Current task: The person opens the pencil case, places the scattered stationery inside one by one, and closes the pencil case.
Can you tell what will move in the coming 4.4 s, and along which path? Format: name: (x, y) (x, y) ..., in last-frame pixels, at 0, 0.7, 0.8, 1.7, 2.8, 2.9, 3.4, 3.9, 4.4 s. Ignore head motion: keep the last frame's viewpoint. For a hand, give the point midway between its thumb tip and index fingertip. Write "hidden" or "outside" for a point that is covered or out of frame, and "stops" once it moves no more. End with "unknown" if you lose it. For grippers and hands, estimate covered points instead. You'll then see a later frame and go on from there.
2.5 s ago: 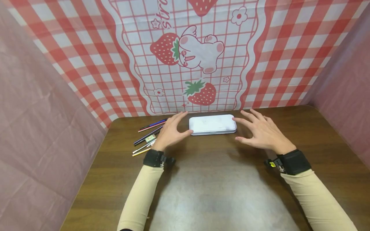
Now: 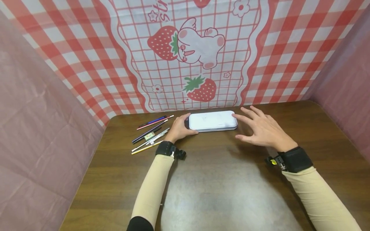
right hand: (238, 126) (225, 124) (222, 124) (216, 124) (211, 121) stops

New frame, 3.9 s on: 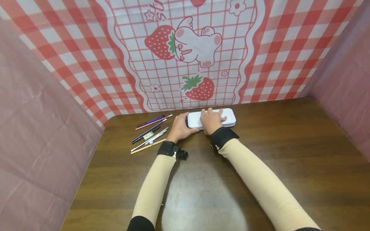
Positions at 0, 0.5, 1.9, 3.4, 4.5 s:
right hand: (209, 121) (209, 120) (213, 117) (217, 99) (217, 98)

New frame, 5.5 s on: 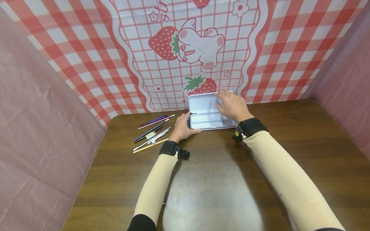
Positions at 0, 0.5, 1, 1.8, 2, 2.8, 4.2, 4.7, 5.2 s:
right hand: (219, 100) (231, 98) (234, 96) (242, 95) (243, 98) (237, 109) (235, 114) stops

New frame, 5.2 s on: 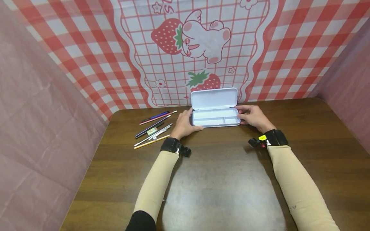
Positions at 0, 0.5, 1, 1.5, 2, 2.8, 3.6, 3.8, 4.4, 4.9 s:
left hand: (201, 117) (200, 117) (199, 116) (199, 117) (199, 117) (201, 113) (198, 115) (195, 115) (185, 112) (170, 114)

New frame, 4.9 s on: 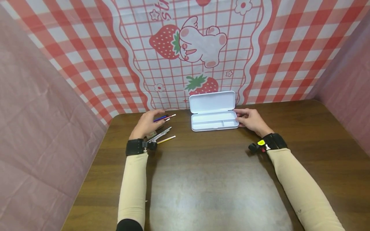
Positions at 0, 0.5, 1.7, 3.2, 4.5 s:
left hand: (168, 117) (159, 113) (160, 122) (160, 123) (164, 118)

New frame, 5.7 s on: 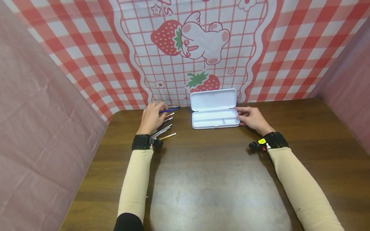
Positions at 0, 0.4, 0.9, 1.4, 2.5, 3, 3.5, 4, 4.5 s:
blue pen: (165, 111) (169, 108) (176, 110) (185, 109) (209, 110) (214, 108) (216, 113) (216, 116) (216, 117)
left hand: (170, 111) (174, 108) (181, 111) (189, 110) (211, 110) (216, 108) (217, 113) (218, 115) (217, 116)

